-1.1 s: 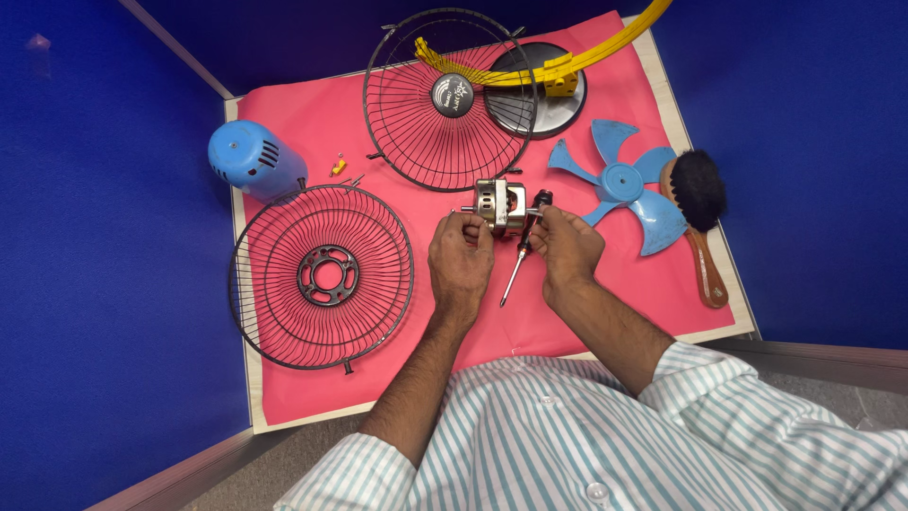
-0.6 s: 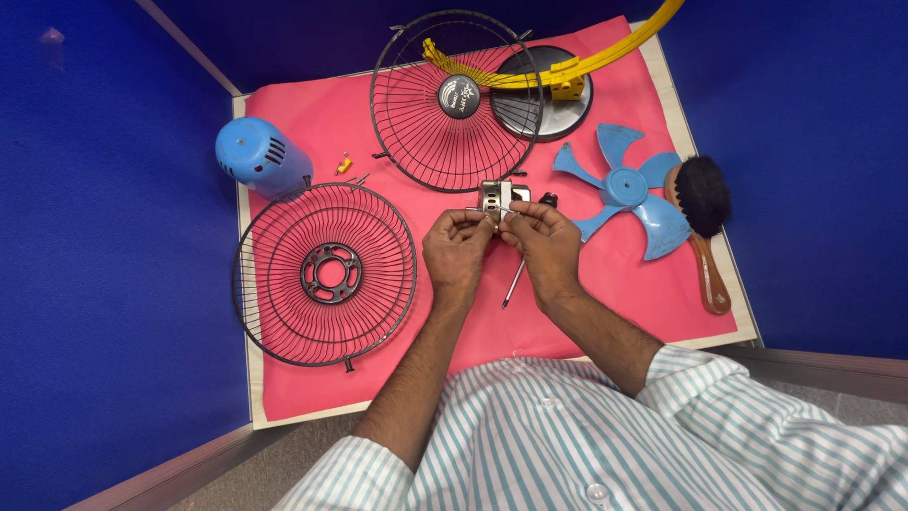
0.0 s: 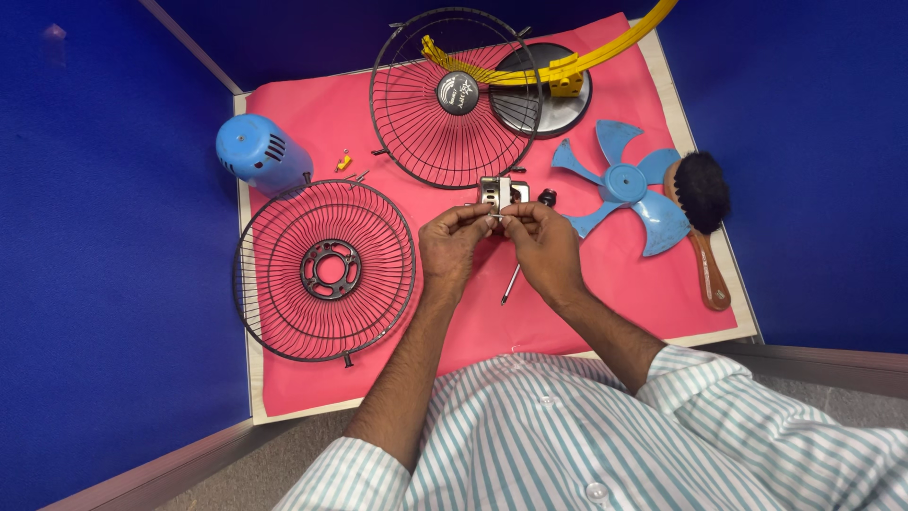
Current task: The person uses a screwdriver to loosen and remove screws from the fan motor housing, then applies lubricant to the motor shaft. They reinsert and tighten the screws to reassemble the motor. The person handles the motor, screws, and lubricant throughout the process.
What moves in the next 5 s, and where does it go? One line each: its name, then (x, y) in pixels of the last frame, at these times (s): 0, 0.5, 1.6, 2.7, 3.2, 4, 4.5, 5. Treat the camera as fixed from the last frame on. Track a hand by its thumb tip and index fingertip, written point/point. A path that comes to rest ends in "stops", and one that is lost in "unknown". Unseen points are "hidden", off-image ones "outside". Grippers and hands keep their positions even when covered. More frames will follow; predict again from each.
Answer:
left hand: (489, 219)/(488, 205) (492, 225)/(494, 212) (489, 229)/(492, 214) (485, 221)/(478, 200) (471, 213)/(474, 208) (479, 208)/(485, 214) stops
right hand: (509, 221)/(505, 218) (509, 212)/(509, 229) (506, 212)/(506, 241) (494, 223)/(503, 211) (496, 223)/(494, 213) (497, 219)/(495, 215) (504, 214)/(499, 214) (498, 219)/(499, 208)

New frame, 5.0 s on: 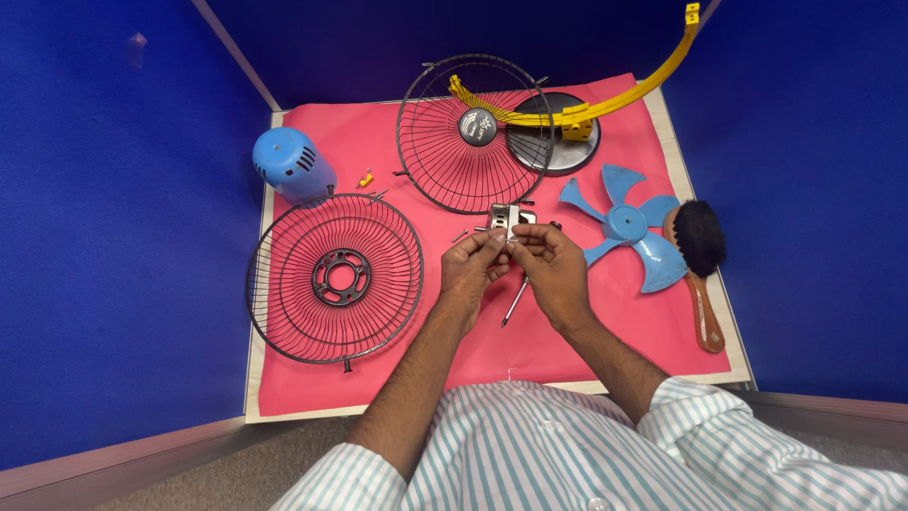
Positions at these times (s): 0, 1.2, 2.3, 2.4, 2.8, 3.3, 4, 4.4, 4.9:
small metal screw: (506, 240) (508, 240) (499, 254) (500, 254) (500, 252) (476, 254) hidden hidden hidden
left hand: (499, 236)/(506, 234) (496, 236)/(501, 233) (494, 252)/(502, 257) (493, 253)/(501, 254) (495, 257)/(499, 254) (470, 245)/(470, 237) (459, 227)/(464, 215) (460, 249)/(463, 229) (480, 233)/(477, 217)
right hand: (513, 242)/(514, 233) (515, 240)/(516, 251) (507, 258)/(505, 250) (505, 258)/(504, 251) (508, 254)/(504, 247) (491, 267)/(487, 257) (502, 266)/(501, 254) (504, 266)/(502, 256) (530, 252)/(548, 212)

